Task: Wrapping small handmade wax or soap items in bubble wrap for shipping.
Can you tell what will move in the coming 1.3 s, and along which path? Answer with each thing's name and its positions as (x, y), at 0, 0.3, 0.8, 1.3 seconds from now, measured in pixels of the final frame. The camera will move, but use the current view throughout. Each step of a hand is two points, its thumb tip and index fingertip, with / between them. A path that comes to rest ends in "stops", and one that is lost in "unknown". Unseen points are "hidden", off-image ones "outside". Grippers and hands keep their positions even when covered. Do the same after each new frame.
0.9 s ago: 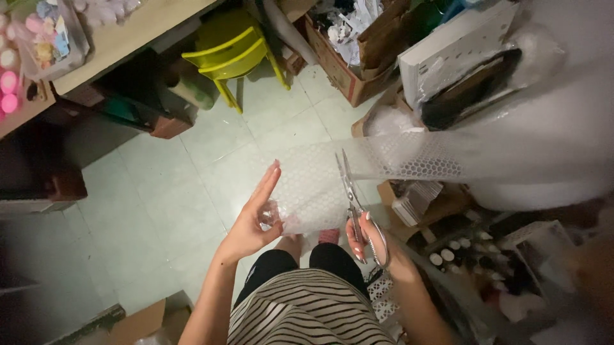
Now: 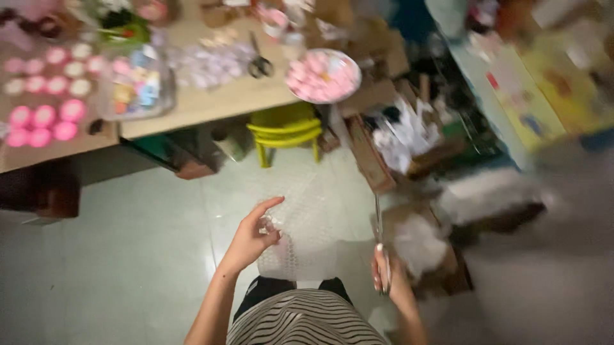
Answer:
clear bubble wrap piece: (299, 233) (234, 179) (196, 136) (168, 25)
silver metal scissors: (380, 244) (333, 190) (293, 102) (284, 81)
left hand: (275, 237)/(282, 200) (223, 185)/(210, 155) (187, 137)/(164, 109) (167, 56)/(138, 16)
right hand: (379, 247)/(375, 268) (330, 193)/(336, 209) (285, 110)/(295, 116) (276, 90)/(288, 96)

